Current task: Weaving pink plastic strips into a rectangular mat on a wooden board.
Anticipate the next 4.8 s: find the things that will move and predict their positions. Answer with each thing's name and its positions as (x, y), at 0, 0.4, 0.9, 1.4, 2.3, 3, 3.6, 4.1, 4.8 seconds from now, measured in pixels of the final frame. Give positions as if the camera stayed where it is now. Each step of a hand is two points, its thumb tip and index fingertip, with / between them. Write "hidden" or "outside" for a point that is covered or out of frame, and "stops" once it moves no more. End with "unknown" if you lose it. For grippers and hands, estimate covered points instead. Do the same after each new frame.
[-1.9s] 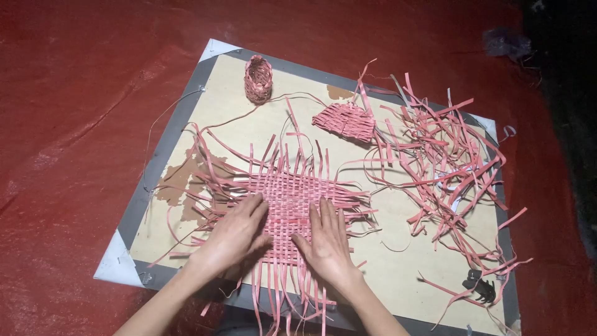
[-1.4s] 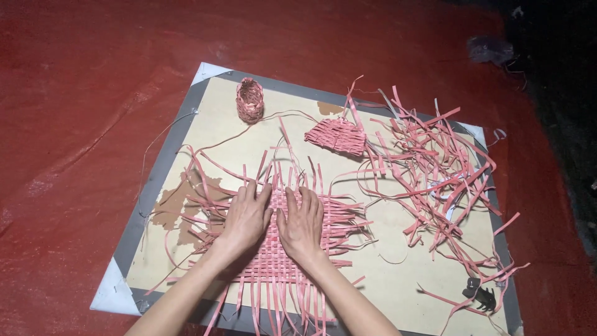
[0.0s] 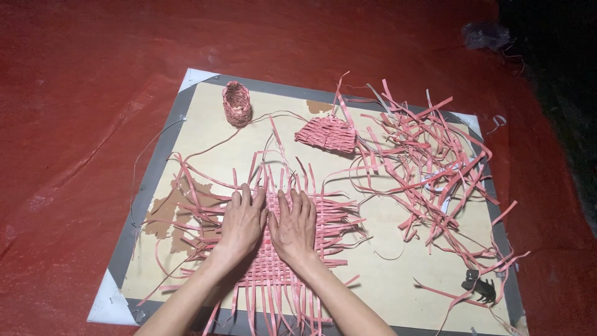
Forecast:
left hand: (265, 211)/(262, 190) (266, 211)/(261, 192) (265, 208)/(261, 192) (266, 209)/(263, 192) (268, 213)/(261, 195) (268, 212)/(261, 192) (268, 211)/(262, 192) (258, 210)/(255, 185) (242, 206)/(246, 195)
right hand: (271, 214)/(280, 194) (272, 215)/(281, 193) (275, 215)/(282, 194) (275, 215)/(282, 195) (287, 214)/(293, 196) (288, 215)/(282, 195) stops

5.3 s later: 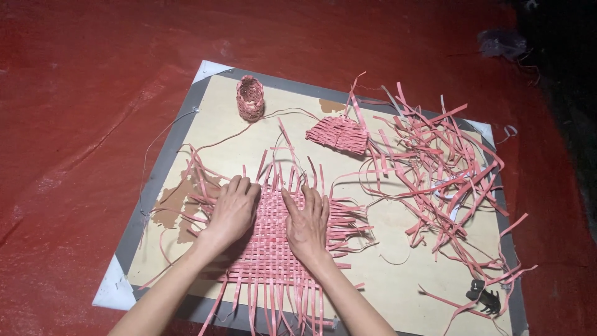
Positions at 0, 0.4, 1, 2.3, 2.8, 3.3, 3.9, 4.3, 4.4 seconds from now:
left hand: (251, 204)/(257, 192) (252, 203)/(261, 190) (249, 208)/(260, 194) (220, 194)/(238, 160) (253, 246)/(264, 224) (266, 218)/(262, 192) (269, 218)/(264, 190) stops
right hand: (292, 215)/(283, 192) (301, 213)/(301, 191) (292, 210)/(291, 193) (370, 190)/(360, 168) (353, 241)/(343, 219) (277, 228)/(293, 204) (282, 225)/(293, 198) (278, 220)/(277, 190) (279, 220)/(277, 190)

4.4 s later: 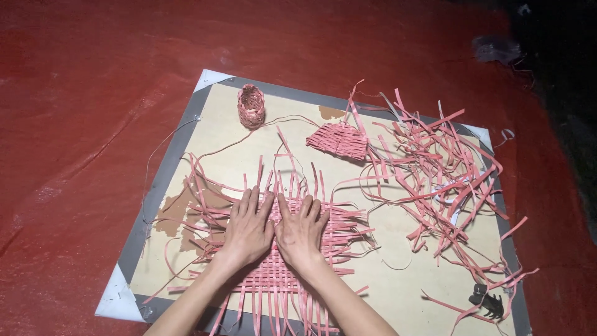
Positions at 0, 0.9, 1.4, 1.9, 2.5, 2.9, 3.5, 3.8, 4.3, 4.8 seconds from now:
long pink plastic strip: hidden hidden hidden hidden hidden hidden hidden (460, 234) (495, 226) (378, 214)
left hand: (271, 224)/(271, 197) (272, 225)/(265, 198) (274, 228)/(265, 200) (262, 223)/(255, 199) (222, 244)/(210, 217) (264, 231)/(255, 204) (278, 227)/(268, 199) (276, 224)/(265, 198) (279, 225)/(269, 199) (276, 221)/(267, 208)
right hand: (284, 225)/(281, 196) (283, 225)/(279, 196) (284, 224)/(280, 198) (270, 223)/(268, 200) (411, 217)/(410, 211) (444, 224)/(439, 227) (482, 229)/(477, 226) (448, 244)/(450, 249) (493, 226)/(466, 221) (377, 214)/(365, 231)

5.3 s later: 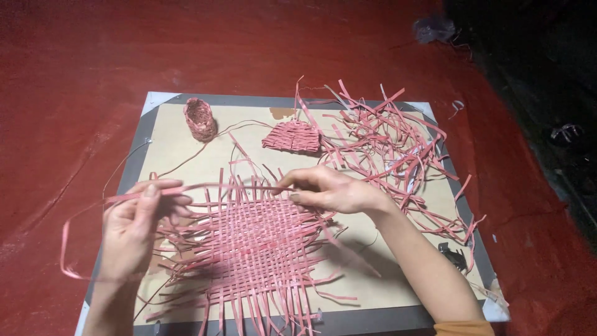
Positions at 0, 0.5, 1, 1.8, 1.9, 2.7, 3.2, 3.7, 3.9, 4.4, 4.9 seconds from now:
long pink plastic strip: (191, 187) (140, 209) (103, 237) (183, 159) (207, 164) (212, 177) (213, 178) (214, 187) (216, 187) (219, 183) (230, 177)
left hand: (157, 188)/(180, 186) (72, 204)/(104, 189) (58, 274)/(93, 240) (268, 194)/(271, 195) (260, 180)/(262, 182) (276, 191)/(276, 190) (273, 184)/(274, 186) (278, 199)/(281, 196) (280, 196)/(281, 195) (278, 198)/(281, 187) (272, 199)/(286, 199)
right hand: (291, 196)/(274, 191) (335, 203)/(320, 203) (291, 196)/(276, 195) (280, 190)/(281, 202) (298, 167)/(299, 151) (285, 193)/(285, 185) (292, 195)/(290, 193) (309, 210)/(296, 195) (288, 244)/(285, 221) (288, 244)/(285, 221) (284, 240)/(286, 224)

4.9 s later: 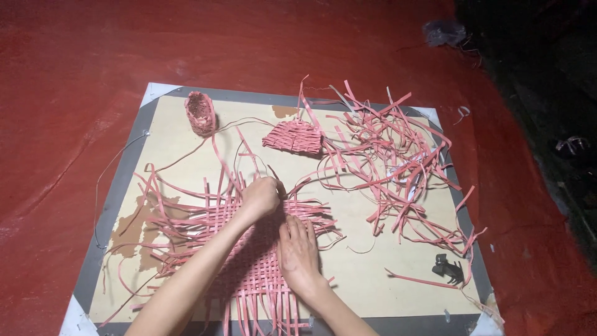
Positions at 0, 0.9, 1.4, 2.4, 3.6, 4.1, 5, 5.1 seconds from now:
long pink plastic strip: (228, 174) (225, 173) (223, 175) (237, 173) (237, 160) (250, 159) (276, 165) (282, 164)
left hand: (270, 199)/(284, 199) (283, 198)/(291, 200) (282, 198)/(287, 200) (270, 218)/(280, 204) (260, 193)/(260, 191) (277, 192)/(271, 184) (272, 199)/(266, 181) (273, 201)/(274, 200)
right hand: (279, 242)/(282, 225) (307, 202)/(301, 191) (292, 222)/(296, 197) (289, 221)/(294, 200) (279, 202)/(271, 197) (285, 205)/(276, 199) (280, 201)/(277, 200) (281, 200)/(279, 200)

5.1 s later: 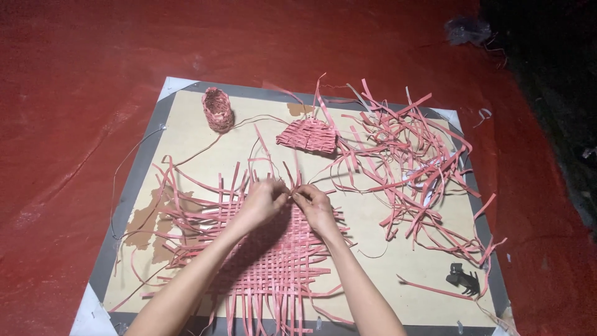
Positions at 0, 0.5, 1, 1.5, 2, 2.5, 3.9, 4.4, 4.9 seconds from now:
long pink plastic strip: (296, 161) (285, 162) (286, 161) (283, 161) (281, 159) (284, 159) (297, 159) (298, 156) (317, 207)
left hand: (286, 197)/(287, 196) (282, 188)/(281, 186) (280, 200)/(284, 197) (280, 212)/(289, 207) (286, 193)/(285, 189) (281, 198)/(280, 194) (278, 200)/(276, 190) (278, 191)/(281, 186) (277, 186)/(278, 186)

